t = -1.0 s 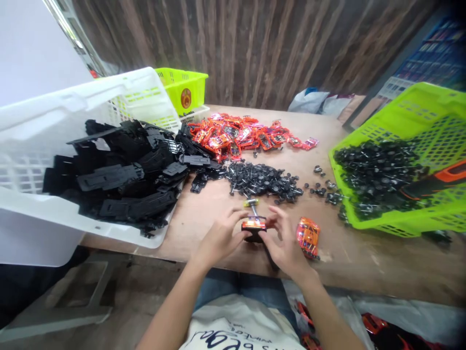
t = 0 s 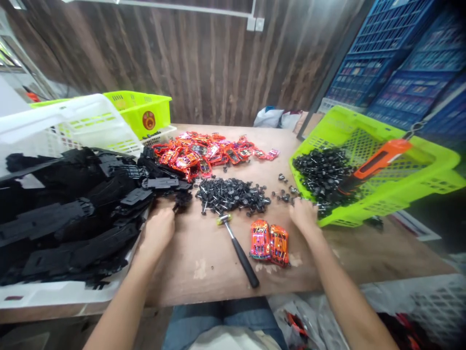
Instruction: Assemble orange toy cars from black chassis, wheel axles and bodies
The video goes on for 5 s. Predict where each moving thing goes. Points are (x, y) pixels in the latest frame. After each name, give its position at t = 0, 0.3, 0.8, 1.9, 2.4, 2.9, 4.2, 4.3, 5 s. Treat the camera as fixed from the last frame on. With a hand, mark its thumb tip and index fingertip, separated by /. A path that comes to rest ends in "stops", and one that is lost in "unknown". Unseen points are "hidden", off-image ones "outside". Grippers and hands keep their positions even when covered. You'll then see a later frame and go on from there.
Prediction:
black car chassis: hidden (166, 228) (185, 234) (197, 254) (205, 253) (205, 258) (195, 230) (192, 229) (172, 242)
wheel axle with black wheels: hidden (292, 204) (281, 199) (201, 243) (206, 241) (211, 243) (182, 227) (178, 227) (159, 237)
wheel axle with black wheels: hidden hidden hidden hidden hidden hidden (208, 235) (204, 234) (183, 246)
left hand: (170, 220)/(171, 217) (162, 228)/(169, 225) (186, 229)/(176, 229) (203, 254)/(202, 257) (208, 252)/(209, 253) (214, 255)/(207, 258) (196, 225)/(192, 223) (192, 225)/(188, 223) (170, 232)/(166, 230)
right hand: (293, 207)/(292, 205) (295, 203)/(294, 203) (280, 205)/(279, 202) (204, 249)/(202, 238) (214, 246)/(208, 236) (214, 251)/(207, 236) (211, 230)/(213, 204) (217, 194)/(217, 181) (227, 165)/(226, 160)

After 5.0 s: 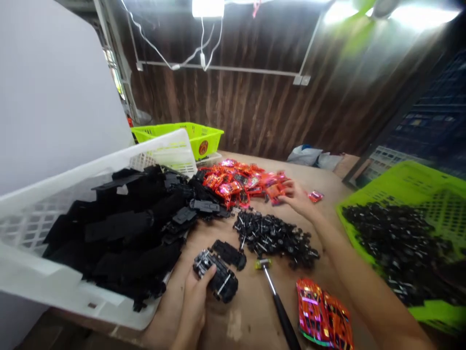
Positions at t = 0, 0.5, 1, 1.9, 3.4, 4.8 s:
small mallet with black handle: (279, 306) (279, 306) (279, 306) (279, 306) (279, 306) outside
black car chassis: (216, 274) (208, 291) (242, 304) (260, 328) (240, 325) (247, 309)
orange car body: (276, 193) (248, 306) (260, 304) (260, 322) (242, 315) (247, 327)
wheel axle with black wheels: (204, 263) (199, 274) hidden hidden hidden hidden
wheel axle with black wheels: (226, 284) (215, 305) hidden hidden hidden hidden
left hand: (217, 263)/(210, 257) (211, 283)/(201, 269) (244, 307)/(237, 280) (260, 328)/(253, 298) (244, 326)/(243, 312) (241, 298)/(235, 291)
right hand: (279, 201)/(277, 194) (249, 303)/(250, 287) (252, 320)/(264, 289) (261, 312)/(258, 293) (253, 330)/(250, 326) outside

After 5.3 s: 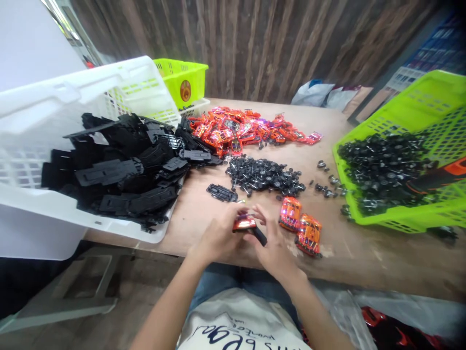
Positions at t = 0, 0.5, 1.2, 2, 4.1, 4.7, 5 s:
black car chassis: (245, 228) (252, 235) (263, 229) (254, 229) hidden hidden hidden
orange car body: (245, 223) (252, 228) (263, 223) (255, 223) hidden hidden hidden
left hand: (243, 228)/(246, 209) (245, 237)/(249, 217) (250, 226)/(260, 218) (254, 227)/(249, 222) (210, 145)/(203, 132) (201, 162)/(191, 154) (199, 147)/(197, 141)
right hand: (252, 231)/(254, 214) (265, 234)/(263, 221) (268, 235)/(270, 221) (262, 229)/(263, 224) (284, 202)/(278, 205) (207, 135)/(204, 129) (224, 137)/(217, 134)

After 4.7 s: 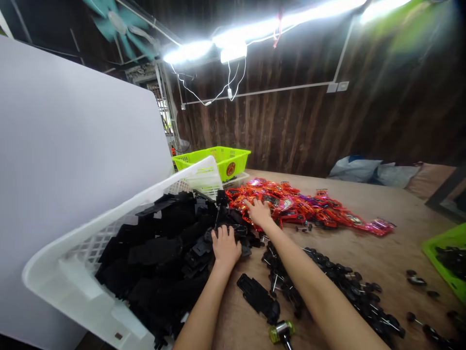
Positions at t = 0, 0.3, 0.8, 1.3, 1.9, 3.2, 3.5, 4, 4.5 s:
black car chassis: hidden hidden hidden hidden (252, 278) outside outside outside outside
wheel axle with black wheels: hidden hidden hidden hidden (270, 256) outside outside outside (307, 340)
left hand: (239, 240)/(231, 228) (239, 221)/(237, 213) (231, 229)/(235, 231) (228, 240)/(233, 231) (257, 265)/(262, 255) outside outside outside outside
right hand: (249, 209)/(245, 202) (265, 213)/(258, 208) (232, 217)/(234, 210) (235, 218)/(236, 211) (288, 272)/(276, 259) outside outside outside (338, 326)/(330, 299)

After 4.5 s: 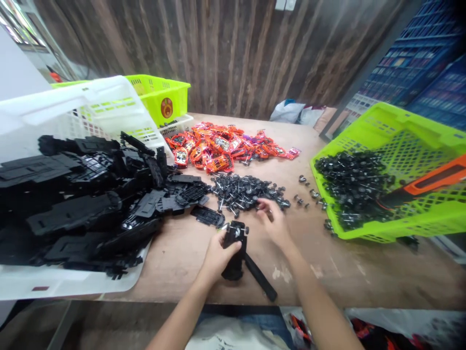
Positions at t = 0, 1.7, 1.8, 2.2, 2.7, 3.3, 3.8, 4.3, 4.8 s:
black car chassis: (234, 250) (207, 236) (208, 235) (234, 237) (249, 247) (254, 258) (213, 267) (220, 261) (226, 263)
orange car body: hidden (222, 176) (242, 217) (271, 241) (265, 248) (256, 251) (214, 262) (224, 265) (228, 267)
wheel axle with black wheels: (236, 228) (195, 225) (196, 225) (225, 223) hidden hidden hidden hidden hidden
wheel axle with black wheels: hidden (214, 243) (215, 243) (241, 245) hidden hidden hidden hidden hidden
left hand: (243, 244)/(240, 239) (205, 232)/(197, 225) (206, 231)/(199, 223) (231, 232)/(222, 221) (250, 247)/(244, 231) (262, 254)/(255, 235) (210, 264)/(206, 245) (220, 258)/(215, 242) (225, 258)/(223, 255)
right hand: (255, 214)/(252, 202) (232, 183)/(219, 173) (252, 212)/(231, 207) (267, 248)/(279, 229) (262, 259)/(271, 236) (262, 259)/(263, 237) (237, 253)/(228, 246) (230, 269)/(226, 258) (234, 268)/(232, 261)

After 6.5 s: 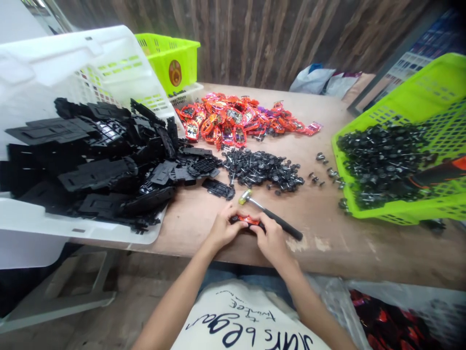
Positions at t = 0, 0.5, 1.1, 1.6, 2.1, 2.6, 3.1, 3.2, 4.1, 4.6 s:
small mallet with black handle: (271, 215) (270, 216) (271, 247) (271, 226) stops
black car chassis: (218, 189) (218, 189) (218, 189) (218, 189) (219, 189) (210, 218) (233, 216) (235, 217) (247, 217) (230, 223)
black car chassis: (246, 224) (241, 223) (238, 219) (254, 220) (315, 222) (313, 226) stops
orange car body: (247, 220) (240, 233) (246, 225) (255, 215) (319, 218) stops
wheel axle with black wheels: hidden hidden hidden hidden (322, 175) (319, 175) (272, 213) (273, 211) (252, 205) (236, 202)
left hand: (249, 225)/(247, 222) (238, 214)/(235, 212) (233, 212)/(230, 207) (245, 220)/(259, 209) (221, 189)/(218, 186) (218, 207)/(210, 194) (241, 212)/(233, 200) (243, 213)/(236, 205) (251, 222)/(255, 217) (237, 220)/(235, 213)
right hand: (256, 225)/(252, 224) (273, 219)/(279, 219) (288, 267)/(284, 278) (258, 219)/(255, 205) (319, 236)/(315, 229) (321, 177)/(321, 177) (273, 211)/(271, 209) (277, 215)/(275, 211) (256, 216)/(254, 209) (239, 206)/(236, 191)

